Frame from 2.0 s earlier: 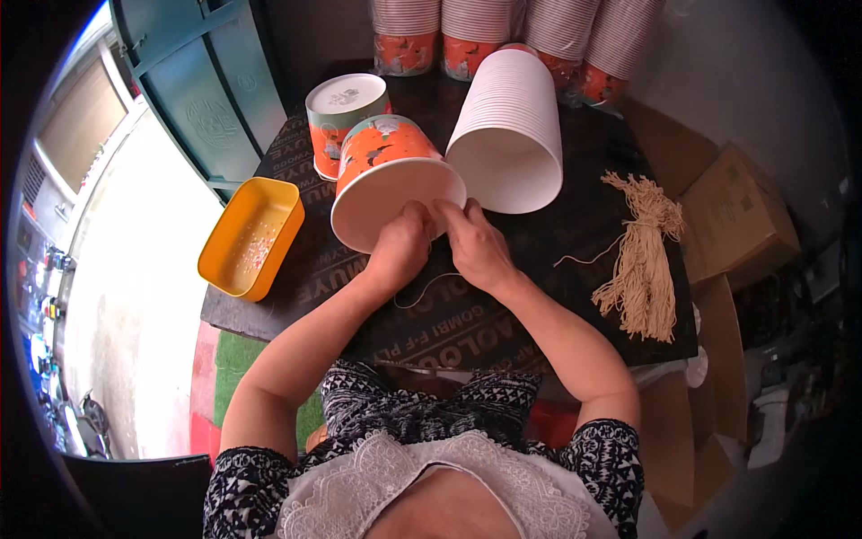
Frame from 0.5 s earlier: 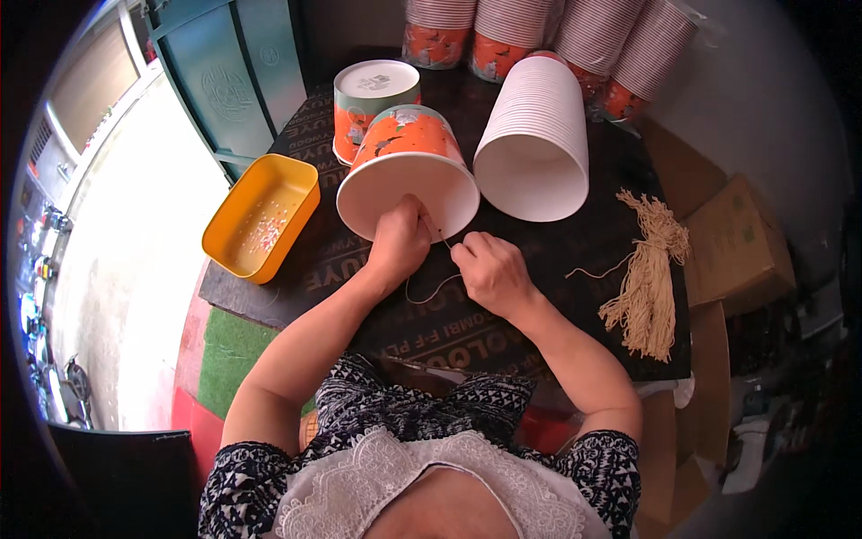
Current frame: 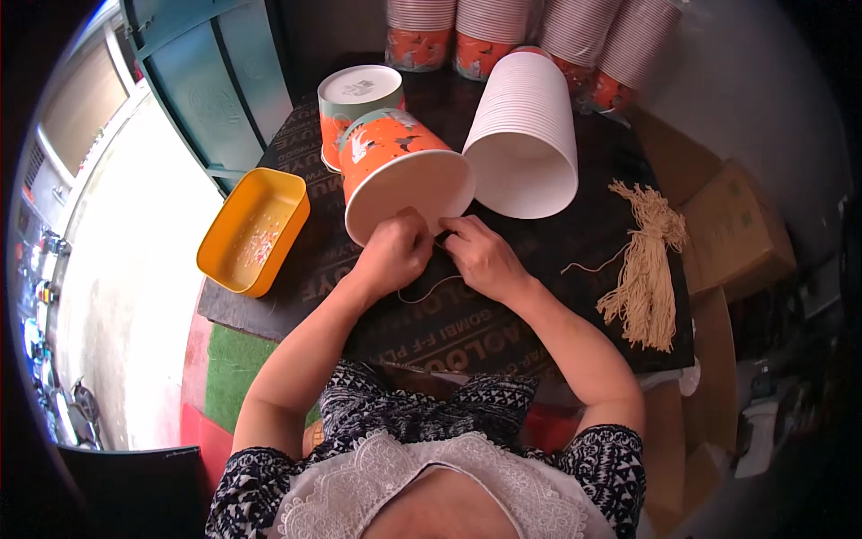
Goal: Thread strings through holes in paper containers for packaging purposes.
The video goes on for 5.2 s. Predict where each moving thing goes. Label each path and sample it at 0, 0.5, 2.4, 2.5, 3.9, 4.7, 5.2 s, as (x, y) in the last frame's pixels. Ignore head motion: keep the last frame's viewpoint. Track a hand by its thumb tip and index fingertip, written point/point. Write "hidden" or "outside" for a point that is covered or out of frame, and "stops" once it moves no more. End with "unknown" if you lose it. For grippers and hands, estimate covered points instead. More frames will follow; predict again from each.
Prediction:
orange patterned paper bucket: (403, 175) (396, 180) (382, 193) (381, 192) (375, 191) (374, 191) (383, 188)
beige twine string: (435, 286) (433, 284) (491, 219) (491, 218) (493, 231) (493, 227) (492, 223)
left hand: (426, 238)/(423, 234) (432, 230)/(430, 230) (420, 231)/(421, 240) (419, 233)/(421, 240) (415, 229)/(417, 231) (414, 223)/(416, 235) (414, 218)/(418, 219)
right hand: (457, 248)/(455, 245) (452, 248)/(446, 245) (449, 246)/(453, 245) (448, 245)/(452, 244) (431, 243)/(434, 237) (423, 238)/(428, 226) (424, 232)/(426, 230)

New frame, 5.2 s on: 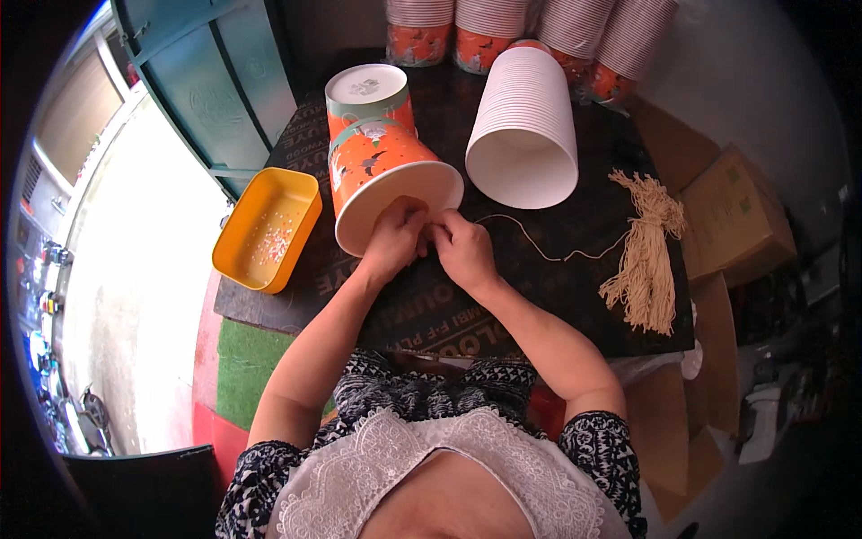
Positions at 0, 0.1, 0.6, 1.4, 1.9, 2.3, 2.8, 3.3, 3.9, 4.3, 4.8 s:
left hand: (423, 211)/(427, 213) (424, 212)/(429, 214) (422, 219)/(431, 219) (424, 238)/(422, 234) (425, 240)/(420, 234) (424, 237)/(421, 232) (421, 236)/(418, 230) (422, 234)/(417, 234) (417, 234)/(415, 233) stops
right hand: (433, 225)/(435, 222) (434, 224)/(436, 223) (437, 225)/(440, 224) (436, 229)/(441, 224) (436, 232)/(439, 228) (435, 236)/(436, 232) (431, 235)/(435, 232) (432, 229)/(434, 228) (438, 234)/(440, 232) (445, 251)/(444, 247) (447, 254)/(445, 253)

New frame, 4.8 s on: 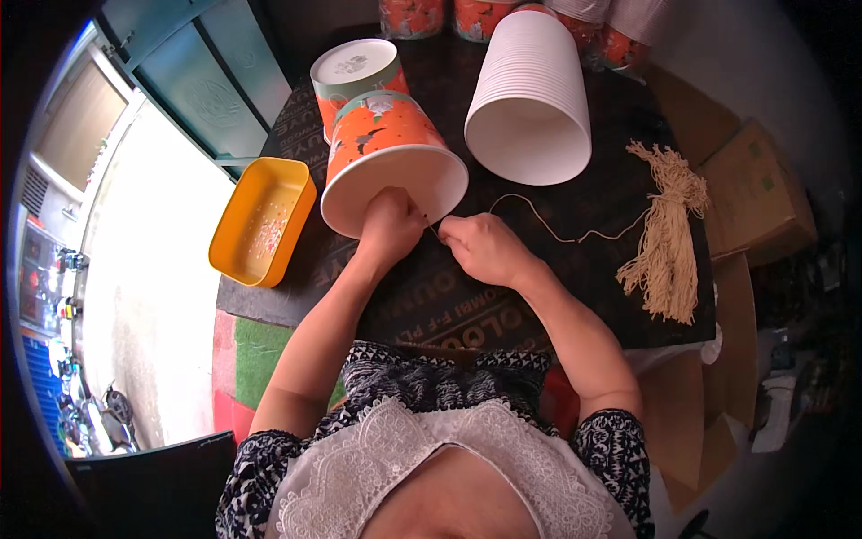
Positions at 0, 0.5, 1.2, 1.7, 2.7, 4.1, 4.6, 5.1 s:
orange patterned paper bucket: (392, 163) (387, 158) (388, 159) (392, 182) (333, 170) (367, 197) (352, 195) (358, 196)
beige twine string: (505, 195) (515, 191) hidden hidden (430, 273) (376, 302) (378, 298) (379, 310)
left hand: (414, 213)/(413, 215) (416, 214)/(413, 218) (375, 275)/(358, 269) (359, 220)/(344, 233) (349, 237)/(374, 231) (394, 267)/(432, 264) (380, 255)/(414, 246) (369, 271)/(421, 261)
right hand: (449, 237)/(447, 237) (452, 208)/(459, 210) (460, 168)/(469, 179) (454, 176)/(456, 171) (493, 224)/(484, 208) (437, 280)/(458, 186) (445, 260)/(452, 252) (434, 280)/(443, 279)

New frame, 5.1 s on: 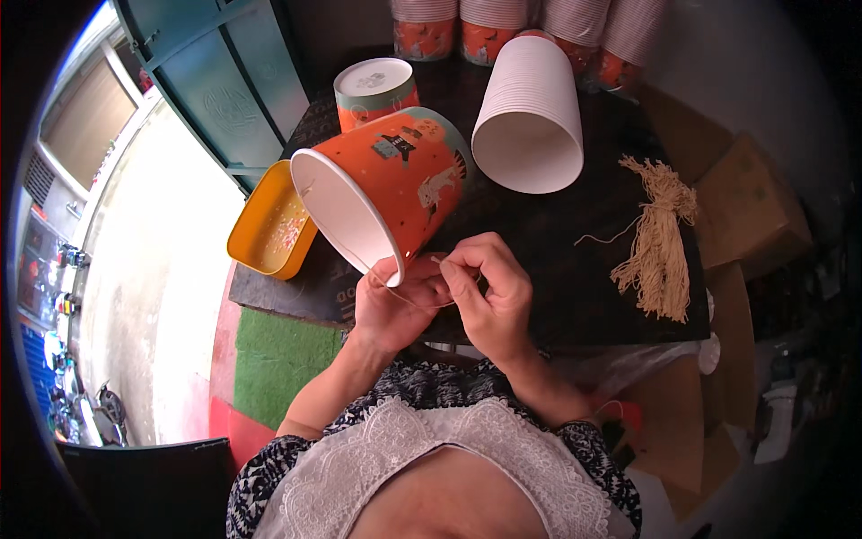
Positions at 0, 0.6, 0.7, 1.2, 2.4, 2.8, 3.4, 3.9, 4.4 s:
orange patterned paper bucket: (381, 190) (388, 193) (388, 193) (390, 195) (392, 193) (404, 192) (390, 201) (399, 178) (402, 170)
beige twine string: (395, 292) (396, 294) (396, 294) (397, 294) (416, 297) (392, 277) (428, 305) (427, 283) (427, 278)
left hand: (387, 258)/(435, 249) (404, 259)/(435, 252) (404, 259)/(436, 251) (401, 259)/(438, 245) (399, 240)/(412, 232) (405, 255)/(436, 286) (432, 232)/(430, 221) (441, 216)/(434, 209) (442, 216)/(436, 216)
right hand: (447, 266)/(455, 264) (440, 267)/(448, 269) (440, 267)/(448, 269) (440, 267)/(447, 269) (450, 232)/(450, 248) (458, 220)/(461, 237) (448, 229)/(450, 238) (444, 216)/(445, 218) (447, 215)/(446, 215)

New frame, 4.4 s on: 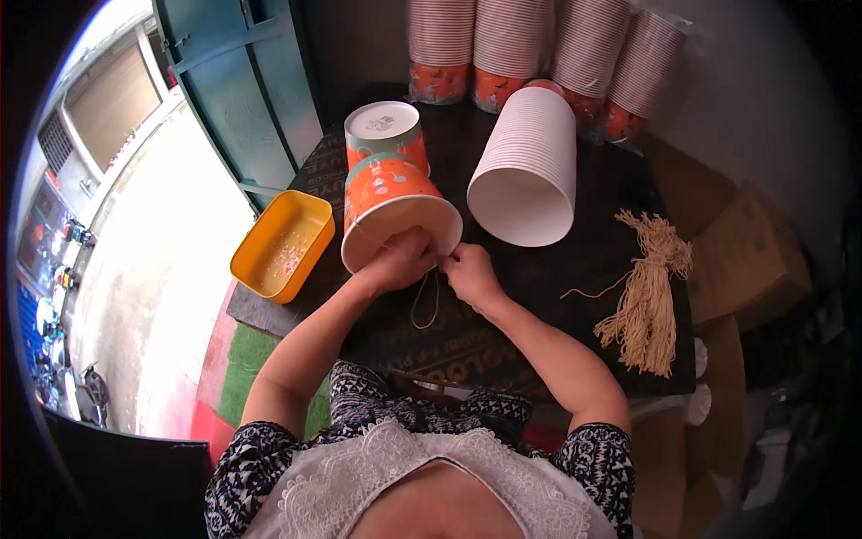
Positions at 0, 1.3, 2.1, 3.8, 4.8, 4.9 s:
orange patterned paper bucket: (397, 212) (413, 215) (412, 219) (408, 220) (418, 222) (409, 225)
beige twine string: (414, 318) (429, 309) (426, 310) (441, 315) (429, 317) (413, 310)
left hand: (432, 260)/(426, 259) (432, 252)/(431, 239) (433, 251)/(431, 238) (438, 252)/(438, 245) (310, 441)/(320, 385) (180, 503)/(188, 444)
right hand: (437, 258)/(438, 258) (392, 517)/(405, 488) outside (446, 252)/(450, 264) (453, 255)/(455, 275) (443, 256)/(447, 278)

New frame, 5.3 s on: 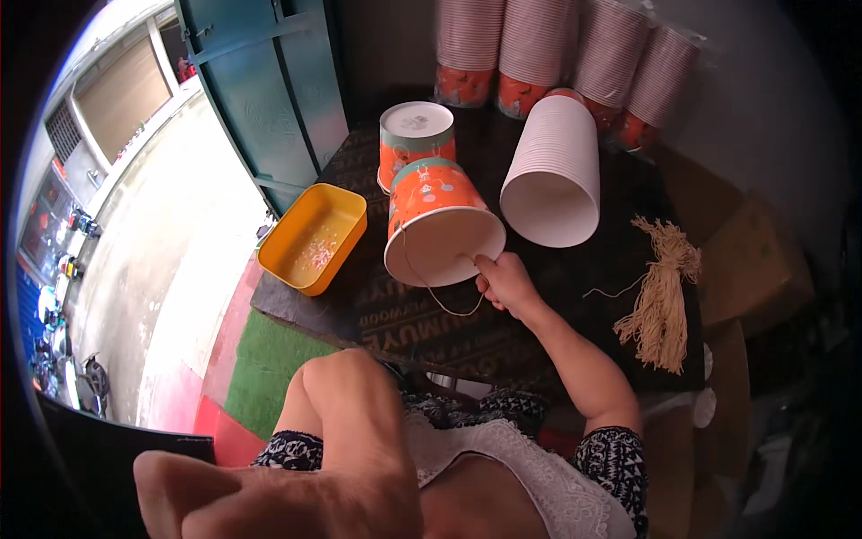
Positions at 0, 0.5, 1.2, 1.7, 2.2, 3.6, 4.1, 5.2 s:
beige twine string: (443, 306) (445, 310) (424, 292) (437, 305) (440, 306) (457, 316) (466, 318) (447, 315)

